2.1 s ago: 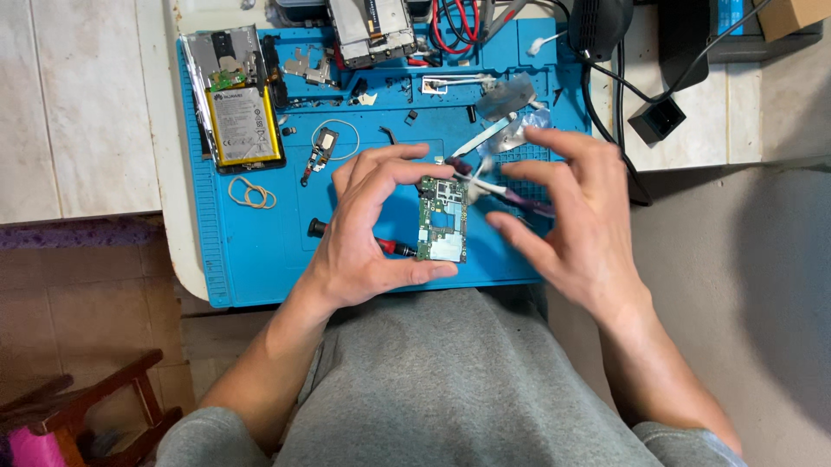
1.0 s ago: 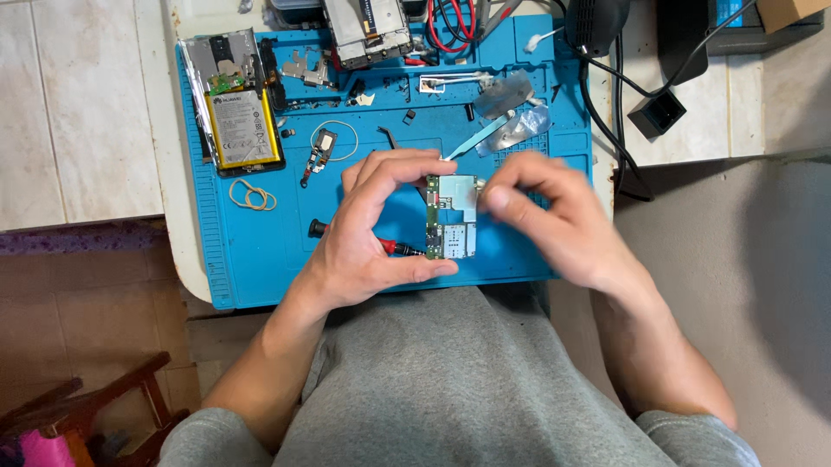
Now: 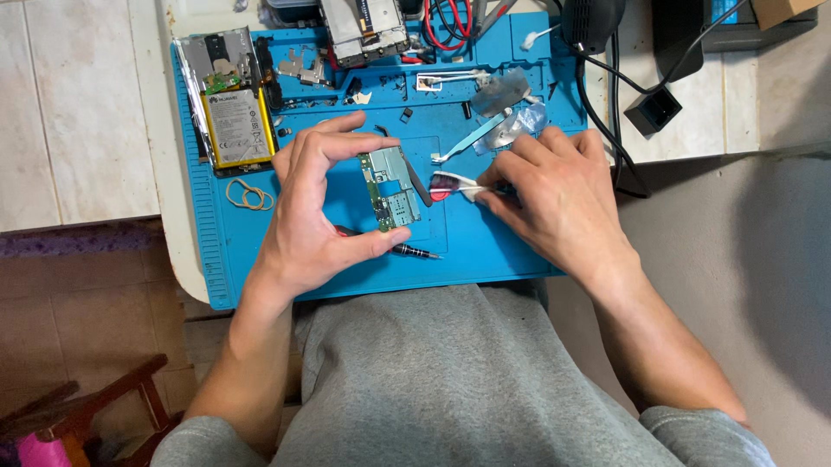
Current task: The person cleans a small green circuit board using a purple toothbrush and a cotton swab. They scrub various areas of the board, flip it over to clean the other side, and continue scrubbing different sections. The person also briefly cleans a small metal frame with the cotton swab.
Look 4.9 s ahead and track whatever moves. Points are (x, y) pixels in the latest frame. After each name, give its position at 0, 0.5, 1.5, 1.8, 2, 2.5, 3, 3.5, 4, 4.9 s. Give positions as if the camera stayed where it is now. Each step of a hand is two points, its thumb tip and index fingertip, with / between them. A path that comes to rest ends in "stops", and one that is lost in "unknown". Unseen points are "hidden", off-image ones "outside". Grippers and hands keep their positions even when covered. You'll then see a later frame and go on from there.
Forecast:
small green circuit board: (391, 188) (405, 195) (425, 223) (429, 224) (427, 229) (429, 233) (430, 235) (430, 236) (430, 223) (439, 225)
white cotton swab: (483, 189) (489, 185) (534, 167) (485, 203) (491, 206) (493, 203) (495, 218) (498, 214) (475, 249) (452, 256)
left hand: (410, 235)/(378, 146) (425, 246)/(399, 152) (427, 282)/(420, 175) (430, 282)/(423, 175) (427, 286)/(422, 177) (430, 292)/(428, 183) (426, 294)/(429, 183) (424, 295)/(430, 186) (431, 282)/(426, 173) (441, 286)/(432, 176)
right hand: (472, 196)/(495, 184) (504, 187)/(509, 182) (554, 158)/(491, 165) (497, 207)/(493, 204) (479, 213)/(471, 208) (493, 202)/(494, 215) (489, 224)/(485, 218) (491, 217)/(494, 211) (490, 247)/(475, 246) (478, 260)/(463, 256)

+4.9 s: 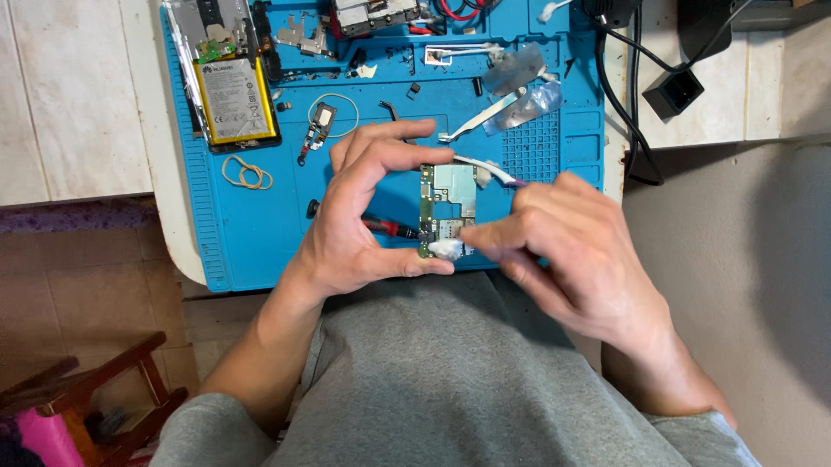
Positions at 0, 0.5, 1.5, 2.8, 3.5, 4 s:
small green circuit board: (448, 210) (447, 210) (439, 214) (450, 237) (445, 246) (443, 243)
white cotton swab: (462, 244) (454, 245) (488, 231) (474, 263) (471, 261) (472, 248)
left hand: (449, 276)/(441, 157) (449, 276)/(442, 157) (437, 281)/(435, 158) (433, 296)/(471, 184) (420, 302)/(472, 196) (422, 301)/(471, 193)
right hand: (489, 248)/(472, 243) (495, 251)/(468, 241) (518, 240)/(509, 234) (517, 250)/(486, 241) (520, 246)/(490, 241) (512, 235)/(491, 233)

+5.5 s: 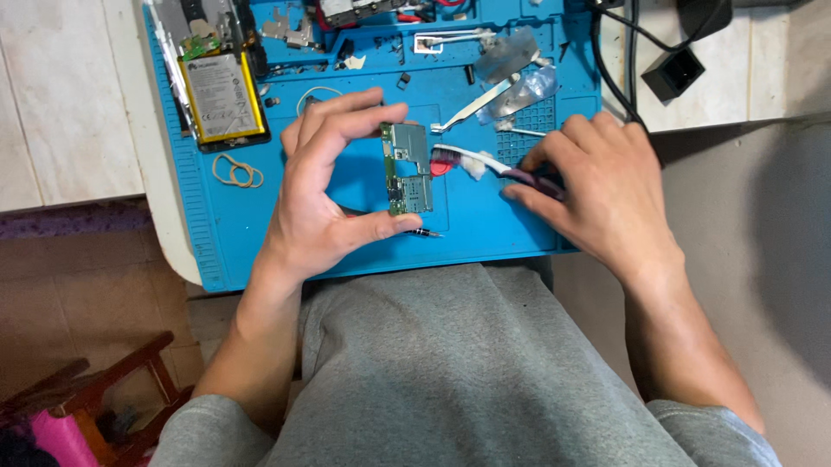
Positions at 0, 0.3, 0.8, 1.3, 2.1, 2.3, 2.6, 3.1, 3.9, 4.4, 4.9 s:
small green circuit board: (408, 169) (419, 180) (471, 227) (461, 222) (438, 186) (438, 186) (439, 185) (437, 187) (425, 180) (414, 182) (411, 183)
purple and white toothbrush: (506, 171) (520, 154) (522, 175) (522, 173) (521, 176) (525, 160) (523, 161) (525, 159) (533, 173) (530, 190) (534, 195)
small wad of cotton: (474, 166) (495, 153) (500, 167) (502, 167) (526, 137) (487, 166) (543, 147) hidden hidden (441, 134) (441, 134)
left hand: (418, 225)/(396, 117) (431, 235)/(412, 127) (474, 277)/(481, 179) (466, 272)/(474, 177) (438, 241)/(436, 129) (437, 240)/(436, 128) (437, 241)/(435, 127) (437, 241)/(435, 127) (425, 239)/(423, 122) (410, 251)/(408, 122) (409, 251)/(403, 121)
right hand: (506, 186)/(539, 164) (522, 166)/(544, 157) (523, 184)/(550, 175) (519, 189)/(550, 177) (521, 186)/(528, 163) (520, 181)/(530, 160) (520, 179)/(534, 165) (517, 182)/(528, 163) (532, 191)/(539, 175) (525, 216)/(535, 196) (533, 215)/(542, 193)

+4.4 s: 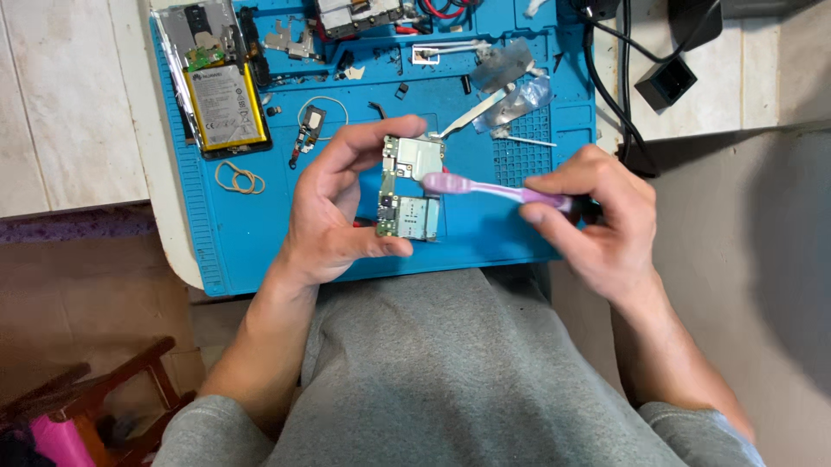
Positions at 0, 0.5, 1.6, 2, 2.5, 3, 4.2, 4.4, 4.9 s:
small green circuit board: (410, 188) (408, 189) (411, 194) (414, 191) (425, 193) (428, 201) (421, 200) (418, 199) (442, 190)
purple and white toothbrush: (525, 196) (528, 201) (534, 207) (533, 204) (503, 231) (528, 223) (545, 177) (553, 171) (515, 178)
left hand: (407, 255)/(405, 130) (405, 255)/(401, 129) (410, 256)/(406, 135) (411, 254)/(407, 134) (430, 260)/(420, 142) (426, 268)/(422, 146) (417, 264)/(418, 143) (414, 262)/(415, 140) (452, 246)/(443, 139)
right hand: (521, 221)/(530, 202) (528, 220)/(536, 198) (539, 218)/(546, 198) (535, 226)/(551, 211) (510, 245)/(522, 223) (530, 233)/(544, 212) (548, 193)/(559, 180) (557, 186)/(567, 170) (479, 207)/(500, 184)

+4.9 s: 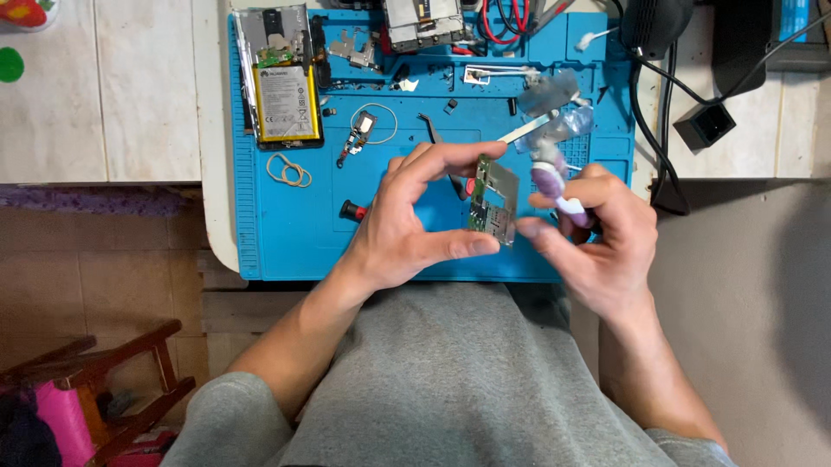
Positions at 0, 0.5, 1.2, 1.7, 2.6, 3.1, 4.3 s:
small green circuit board: (493, 200) (514, 184) (484, 212) (487, 213) (488, 216) (486, 212) (462, 203)
purple and white toothbrush: (561, 197) (589, 163) (578, 191) (558, 219) (536, 246) (555, 237) (569, 169)
left hand: (499, 253)/(498, 153) (498, 241)/(490, 151) (490, 275)/(494, 162) (492, 278)/(495, 166) (490, 278)/(496, 167) (492, 275)/(491, 165) (470, 261)/(463, 154)
right hand: (522, 221)/(546, 201) (528, 196)/(554, 202) (613, 202)/(581, 216) (572, 223)/(571, 225) (550, 237)/(557, 234) (569, 225)/(577, 230) (584, 169)/(589, 181)

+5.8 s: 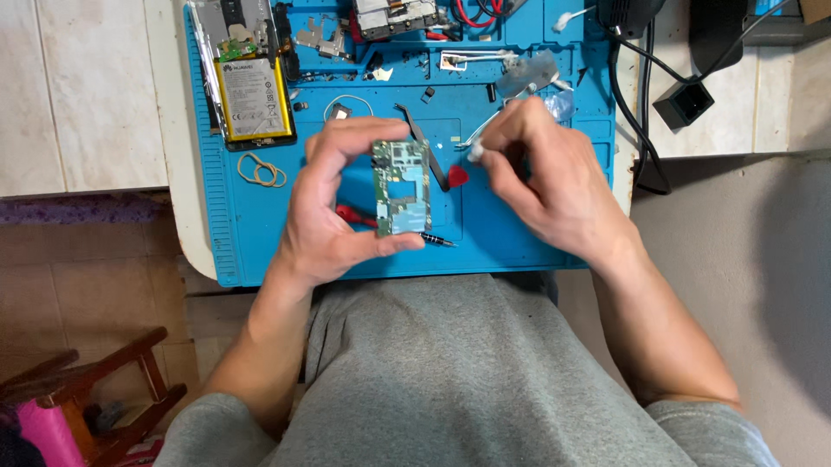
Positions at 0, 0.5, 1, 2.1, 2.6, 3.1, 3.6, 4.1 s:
small green circuit board: (401, 188) (435, 222) (439, 226) (454, 228) (454, 228) (455, 229) (458, 225) (461, 228)
small wad of cotton: (476, 153) (478, 186) (486, 183) (477, 226) (486, 212) (488, 195) (459, 264) (459, 232)
left hand: (419, 245)/(392, 133) (438, 288)/(437, 167) (439, 291)/(449, 173) (463, 295)/(464, 178) (463, 295)/(467, 177) (460, 293)/(467, 179) (465, 292)/(469, 181) (470, 290)/(471, 181)
right hand: (488, 150)/(495, 149) (500, 178)/(480, 174) (483, 194)/(494, 175) (484, 234)/(485, 225) (489, 227)/(489, 221) (493, 202)/(501, 196) (472, 258)/(475, 246) (471, 241)/(471, 230)

